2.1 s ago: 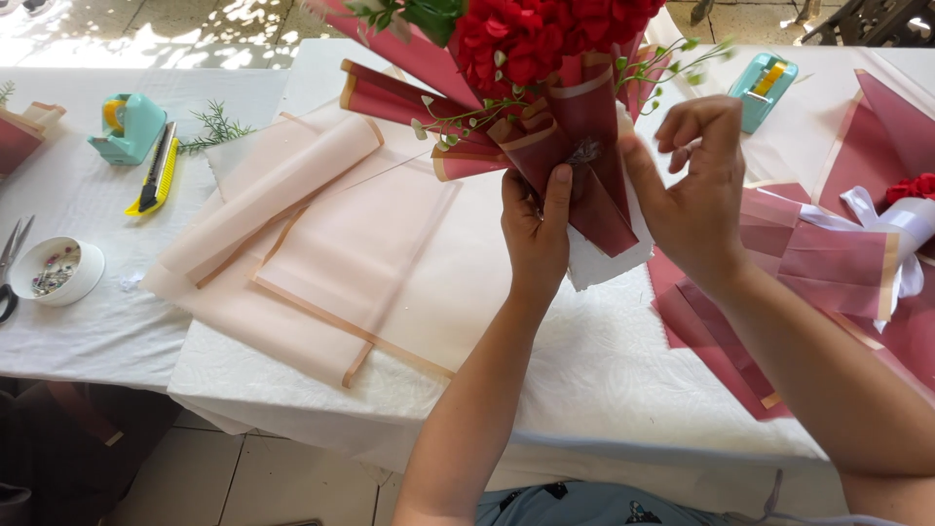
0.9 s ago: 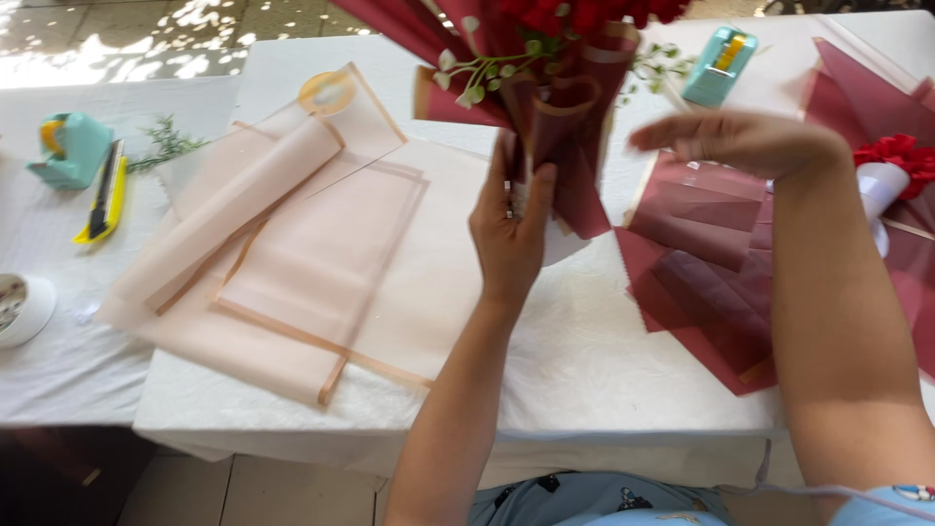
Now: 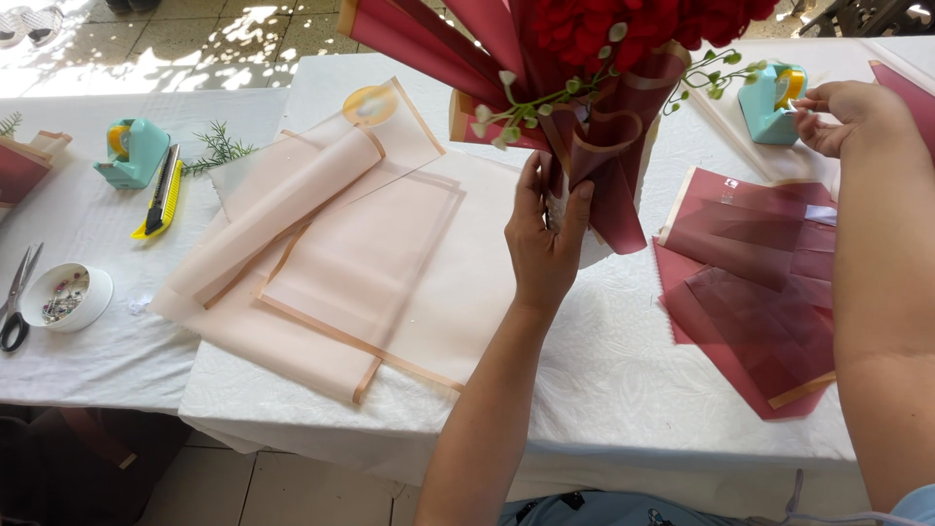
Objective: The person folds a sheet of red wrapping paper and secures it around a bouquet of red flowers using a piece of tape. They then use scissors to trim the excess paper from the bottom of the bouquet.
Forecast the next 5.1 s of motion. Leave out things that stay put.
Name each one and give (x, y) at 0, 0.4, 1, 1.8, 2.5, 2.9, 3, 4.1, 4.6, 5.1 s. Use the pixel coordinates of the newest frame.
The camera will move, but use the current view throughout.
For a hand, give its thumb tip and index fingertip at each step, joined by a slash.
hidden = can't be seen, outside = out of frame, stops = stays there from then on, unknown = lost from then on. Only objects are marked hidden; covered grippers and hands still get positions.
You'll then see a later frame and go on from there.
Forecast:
red flower bouquet with foam base: (584, 99) (582, 101) (591, 106) (582, 105) (577, 102) (594, 97) (595, 98) (582, 105) (591, 106) (611, 104)
teal tape dispenser: (771, 102) (771, 107) (768, 101) (712, 117) stops
left hand: (583, 194)/(538, 157) (583, 194)/(542, 163) (587, 194)/(542, 164) (585, 189)/(542, 159) (582, 192)/(540, 155) (596, 196)/(547, 154) (595, 196)/(546, 153) (585, 190)/(537, 153) (595, 197)/(541, 153) (603, 202)/(561, 210)
right hand: (809, 100)/(803, 105) (781, 99)/(799, 104) (787, 99)/(794, 101) (767, 142)/(785, 143) (603, 184)/(598, 171) (602, 188)/(604, 175) (603, 188)/(606, 176) (599, 212)/(597, 212) (583, 201)/(591, 196) (598, 185)/(607, 186)

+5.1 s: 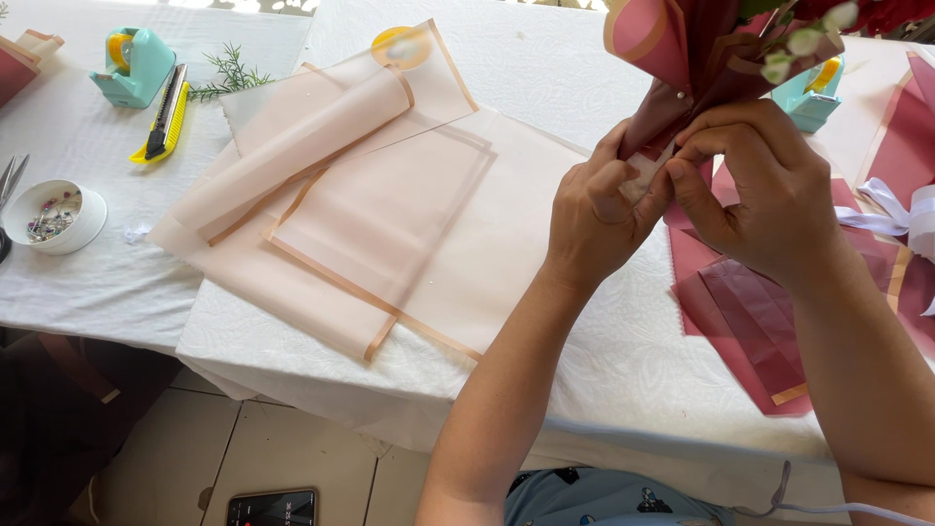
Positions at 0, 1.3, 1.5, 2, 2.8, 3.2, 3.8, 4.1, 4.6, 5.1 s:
red flower bouquet with foam base: (709, 61) (718, 67) (718, 67) (720, 65) (738, 87) (732, 117) (721, 114) (694, 117) (597, 120) (565, 163)
red gold-edged wrapping paper sheet: (761, 216) (761, 216) (761, 216) (761, 216) (761, 216) (761, 216) (761, 216) (761, 216) (761, 216) (791, 207)
left hand: (669, 175)/(623, 178) (671, 161)/(649, 126) (671, 161)/(649, 126) (669, 172)/(650, 128) (664, 194)/(637, 145) (686, 181)/(678, 150) (684, 183)/(667, 156) (690, 180)/(660, 162) (617, 149)/(597, 167) (570, 183)/(535, 225)
right hand: (677, 153)/(686, 155) (700, 145)/(708, 139) (700, 142)/(712, 136) (691, 138)/(798, 121) (698, 169)/(814, 91) (699, 186)/(793, 114) (709, 185)/(768, 116) (694, 181)/(718, 128) (849, 249)/(860, 200) (816, 215)/(834, 209)

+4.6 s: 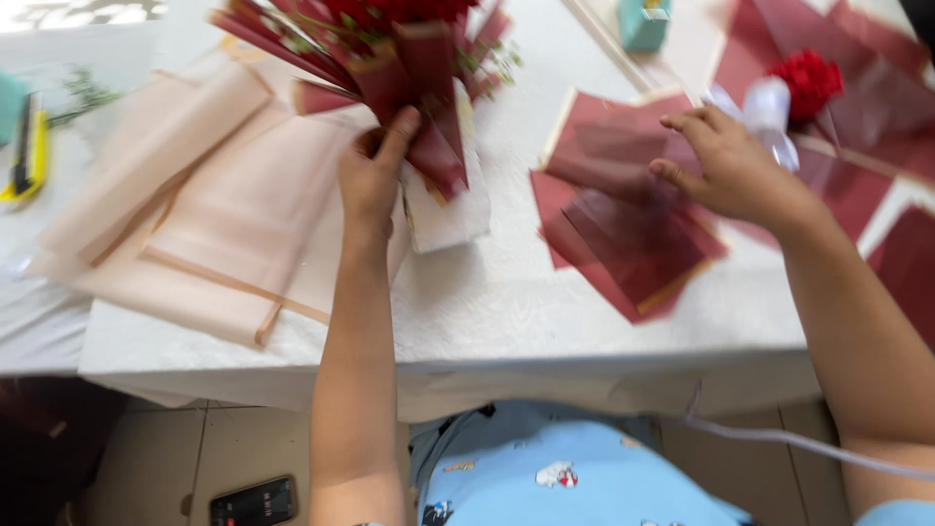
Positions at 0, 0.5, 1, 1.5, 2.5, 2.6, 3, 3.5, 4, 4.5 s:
red flower bouquet with foam base: (409, 88) (400, 130) stops
red gold-edged wrapping paper sheet: (611, 146) (621, 141) (648, 109) (612, 120) (667, 137) (654, 174) (629, 221) (620, 220) (629, 225) (613, 227)
left hand: (411, 114)/(409, 133) (389, 152)/(372, 197) (620, 111)/(616, 87) (608, 108)/(593, 81) (625, 168)/(573, 127) (591, 212)/(589, 218) (579, 235)/(569, 239) (552, 215)/(565, 223) (560, 220)/(566, 233) (577, 258)/(552, 218)
right hand: (652, 168)/(663, 120) (632, 141)/(650, 133) (713, 90)/(681, 67) (667, 110)/(674, 96) (687, 156)/(690, 154) (657, 216)/(661, 217) (650, 260)/(645, 249) (666, 244)/(659, 241) (658, 264)/(635, 255) (617, 256)/(613, 244)

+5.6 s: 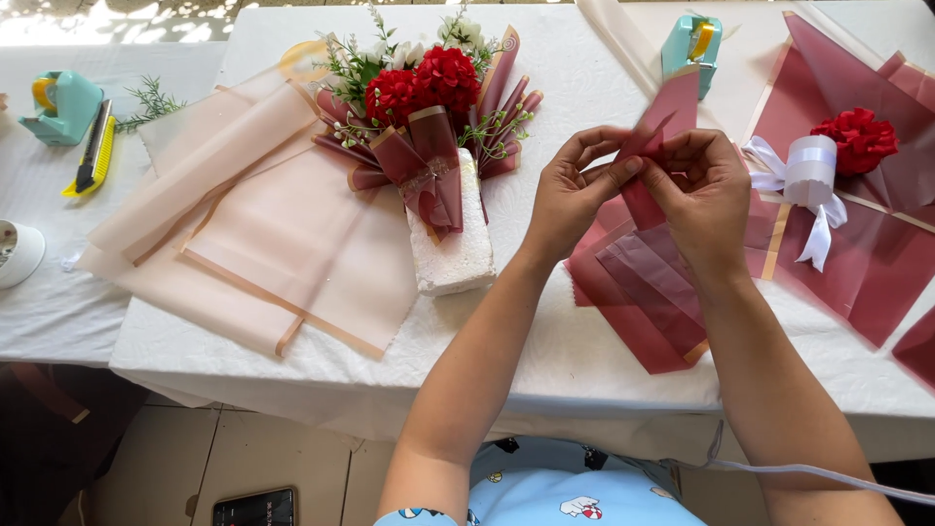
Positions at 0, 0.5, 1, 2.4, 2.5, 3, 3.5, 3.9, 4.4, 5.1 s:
red gold-edged wrapping paper sheet: (657, 146) (655, 140) (638, 124) (659, 154) (663, 162) (623, 210) (616, 214) (607, 213) (623, 190) (636, 174)
left hand: (633, 160)/(617, 134) (620, 151)/(619, 124) (614, 155)/(596, 110) (624, 158)/(628, 136) (625, 167)/(636, 148) (607, 219)/(594, 188) (605, 217)/(592, 214) (598, 224)/(587, 202) (616, 198)/(580, 182) (621, 178)/(614, 162)
right hand: (637, 154)/(670, 143) (635, 159)/(667, 131) (638, 163)/(647, 147) (694, 147)/(695, 156) (697, 143)/(700, 155) (632, 195)/(631, 201) (623, 202)/(624, 197) (613, 208)/(619, 196) (632, 178)/(650, 169) (649, 164)/(670, 148)

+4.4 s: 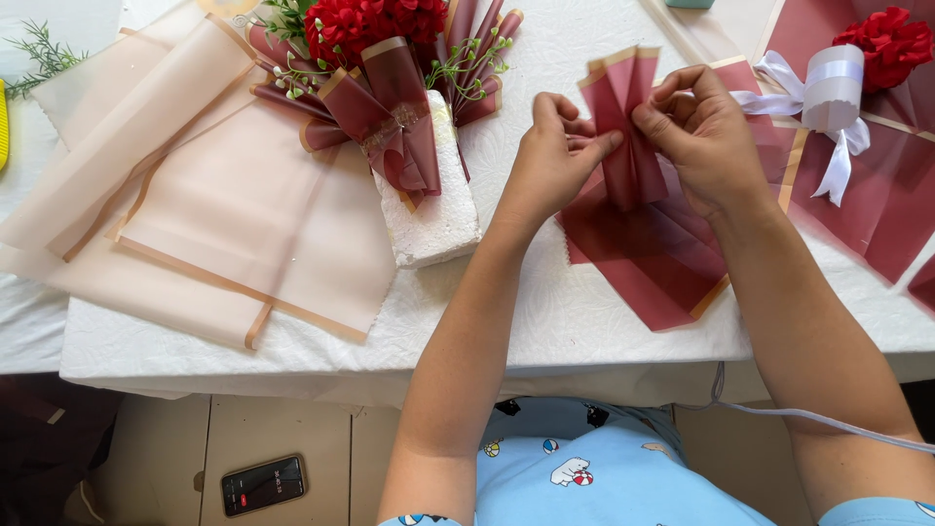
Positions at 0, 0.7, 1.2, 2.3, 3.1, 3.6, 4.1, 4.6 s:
red gold-edged wrapping paper sheet: (625, 129) (644, 108) (643, 108) (655, 107) (646, 105) (646, 108) (614, 100) (593, 89)
left hand: (617, 138)/(575, 121) (625, 115)/(618, 95) (628, 116)/(622, 92) (641, 119)/(634, 92) (641, 112)/(616, 70) (647, 118)/(628, 79) (615, 100)/(605, 81) (588, 102)/(599, 96)
right hand: (637, 112)/(659, 100) (659, 94)/(685, 72) (662, 100)/(670, 91) (669, 90)/(682, 88) (662, 98)/(694, 69) (665, 98)/(698, 72) (735, 18)/(717, 31) outside

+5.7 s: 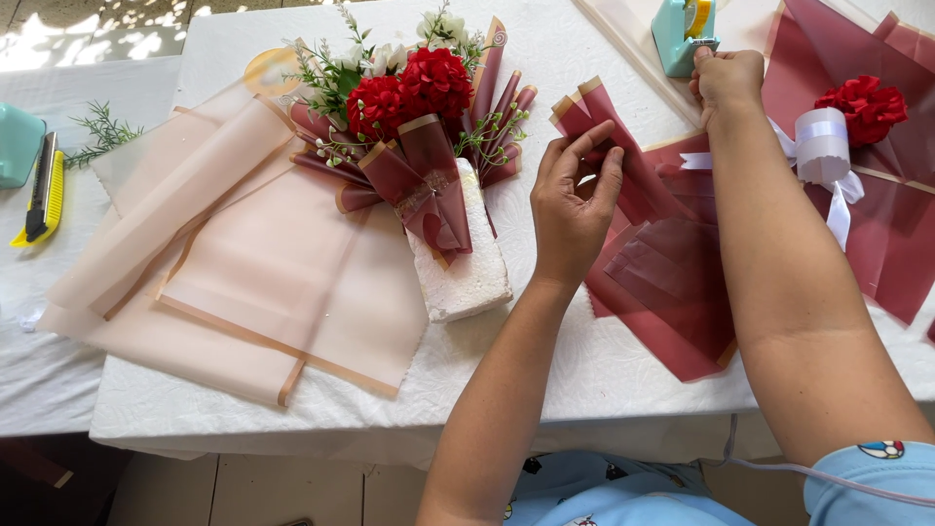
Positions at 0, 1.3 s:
left hand: (618, 155)/(611, 126) (647, 171)/(627, 122)
right hand: (700, 50)/(707, 57) (675, 166)/(659, 102)

